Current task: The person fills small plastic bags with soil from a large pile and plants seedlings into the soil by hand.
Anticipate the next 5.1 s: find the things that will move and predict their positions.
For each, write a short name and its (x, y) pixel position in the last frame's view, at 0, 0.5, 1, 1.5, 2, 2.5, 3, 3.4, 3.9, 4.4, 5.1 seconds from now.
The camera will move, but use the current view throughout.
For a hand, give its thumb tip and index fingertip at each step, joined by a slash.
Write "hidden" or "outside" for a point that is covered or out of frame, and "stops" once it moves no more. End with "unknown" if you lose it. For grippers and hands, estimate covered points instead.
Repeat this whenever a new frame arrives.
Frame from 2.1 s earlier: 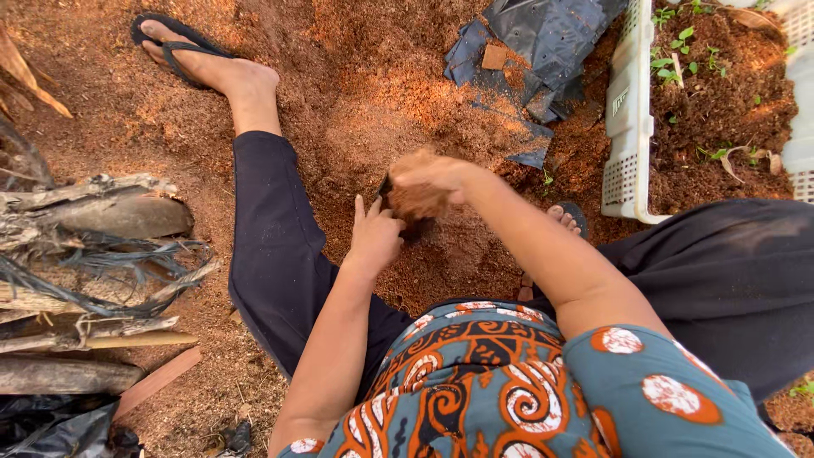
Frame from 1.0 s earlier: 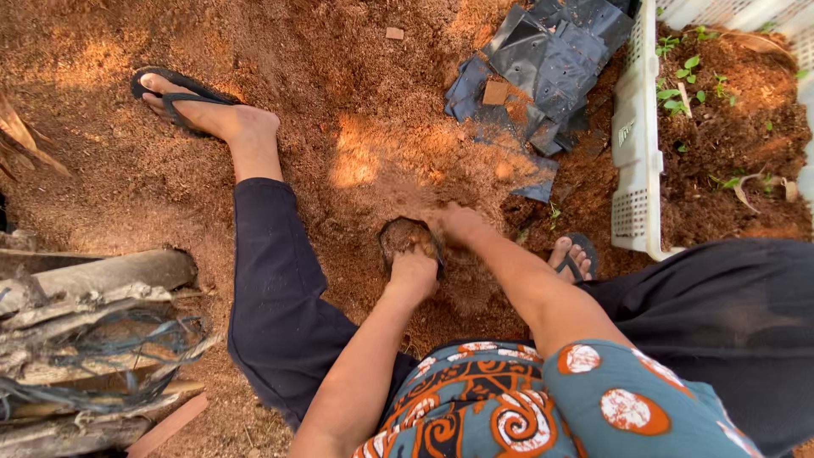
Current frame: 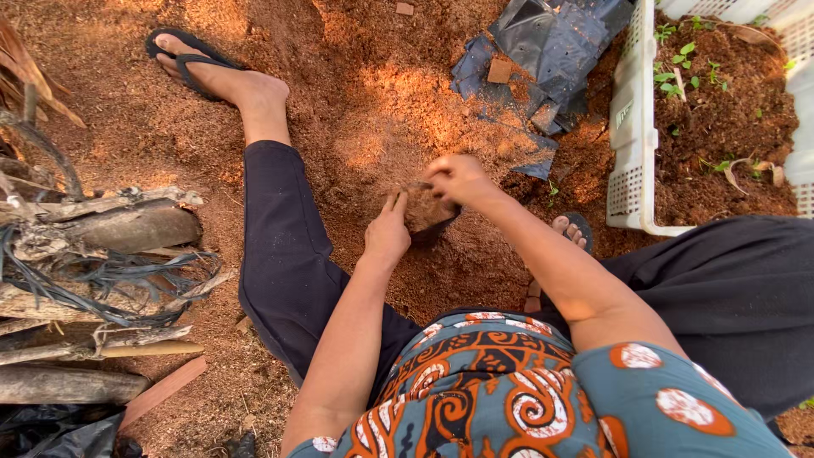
black plastic planting bag: (429, 212) (414, 202) (417, 220) (422, 217) (419, 206) (430, 201) (434, 208) (440, 201) (427, 210) stops
small green seedling: (552, 190) (552, 190) (552, 190) (552, 190) (552, 190) (552, 190) (552, 190) (556, 186) (561, 181) (432, 188) (414, 194)
left hand: (398, 230)/(403, 191) (419, 236)/(429, 222) (405, 236)/(408, 227) (405, 239)/(410, 234) (424, 247)/(429, 235) (419, 242)/(425, 226) (417, 218)/(422, 194) (428, 213)/(433, 192) (438, 209)/(442, 189) (432, 207)/(427, 185) (419, 195)/(419, 187)
right hand: (438, 182)/(429, 181) (460, 255)/(460, 243) (424, 201)/(404, 186) (433, 198)/(432, 169) (457, 219)/(447, 207) (464, 219)/(464, 206) (428, 195)/(421, 175) (536, 181)/(547, 179) (547, 175)/(551, 171) (432, 201)/(445, 199) (438, 234)/(438, 204)

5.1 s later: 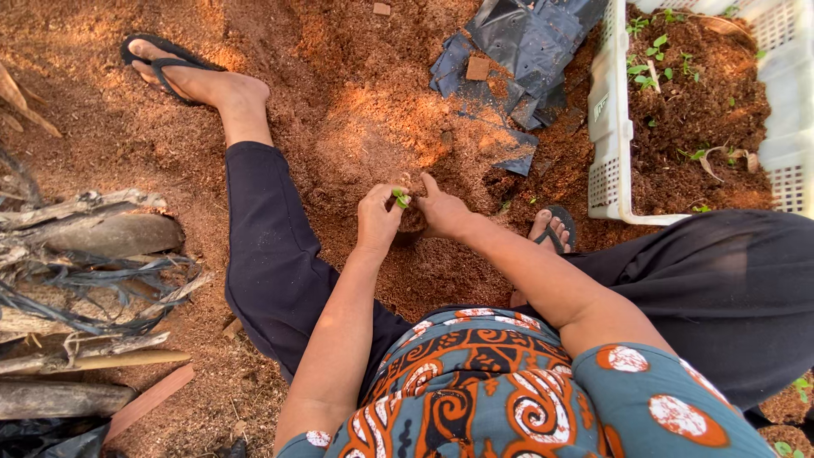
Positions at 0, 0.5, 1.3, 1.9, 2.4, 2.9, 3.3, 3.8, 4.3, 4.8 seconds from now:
black plastic planting bag: (410, 212) (410, 212) (410, 212) (410, 212) (410, 212) (410, 212) (415, 202) (475, 148) outside outside
small green seedling: (401, 198) (404, 207) (410, 203) (410, 210) (412, 203) (415, 199) (419, 193) (461, 132) (600, 316) outside
left hand: (406, 199)/(405, 192) (401, 212)/(402, 205) (406, 215)/(404, 201) (404, 211)/(408, 204) (406, 210)/(401, 193) (399, 211)/(400, 197) (393, 207)/(379, 205) (400, 185)/(404, 186) (420, 210)/(417, 208) (423, 209)/(420, 206)
right hand: (426, 238)/(425, 208) (426, 216)/(421, 185) (439, 291)/(424, 260) (421, 185)/(415, 174) (440, 215)/(425, 205) (431, 206)/(432, 201) (443, 191)/(449, 201) (505, 163)/(515, 177) outside outside

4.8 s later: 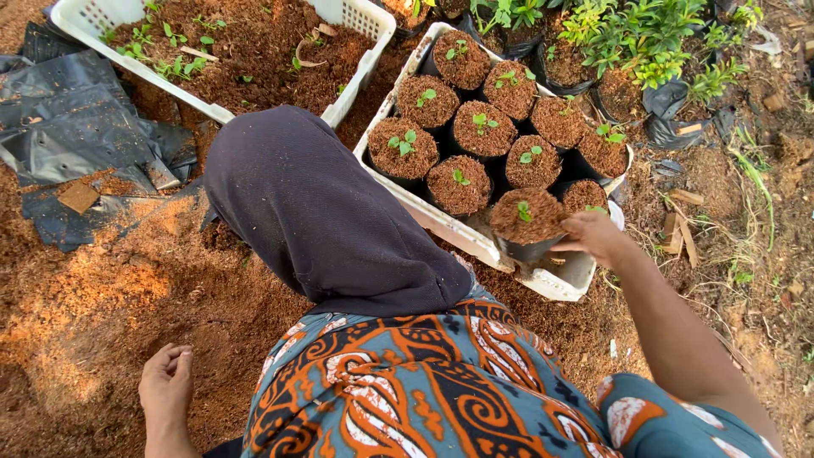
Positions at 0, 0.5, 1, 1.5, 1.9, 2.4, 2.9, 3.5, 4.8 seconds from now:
black plastic planting bag: (527, 224) (488, 217) hidden hidden hidden hidden hidden hidden hidden
small green seedling: (524, 211) (488, 212) hidden hidden hidden hidden hidden hidden hidden
black plastic planting bag: hidden hidden (164, 220) (209, 200) (106, 199) (190, 384) (182, 390) (103, 415) (188, 406)
left hand: (187, 351)/(185, 350) (182, 369)/(182, 364) (204, 372)/(198, 370) (181, 372)/(166, 367) (158, 354)/(164, 350) (166, 362)/(170, 352) (133, 398)/(123, 383) outside/(77, 437) (201, 419)/(197, 410)
right hand: (563, 223)/(557, 229) (515, 222)/(509, 223) (220, 6)/outside (217, 190)/(240, 188) (98, 160)/(103, 157) (178, 425)/(166, 415) (137, 371)/(142, 367) (61, 375)/(75, 380) (130, 403)/(139, 404)

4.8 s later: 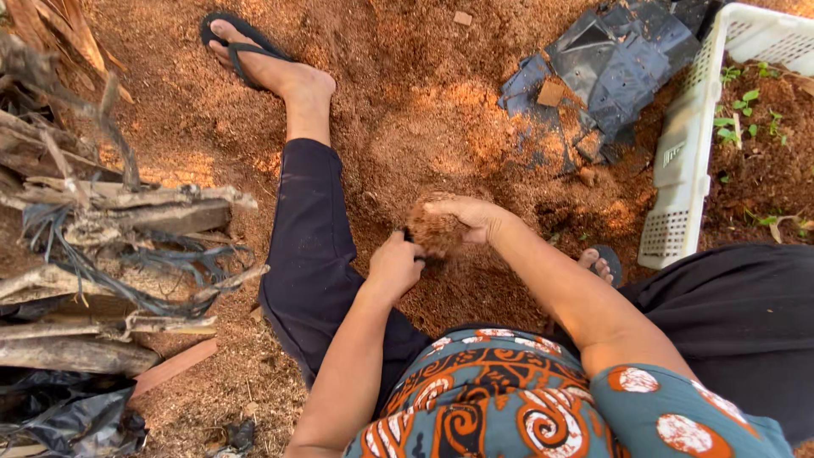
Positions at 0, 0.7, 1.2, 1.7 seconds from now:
black plastic planting bag: (425, 251) (436, 249) (443, 238) (439, 252)
left hand: (417, 266)/(421, 258) (420, 258)/(423, 252) (428, 267)/(430, 254) (439, 256)/(438, 243)
right hand: (426, 211)/(417, 210) (432, 242)/(432, 238) (444, 154)/(430, 139) (431, 212)/(429, 199)

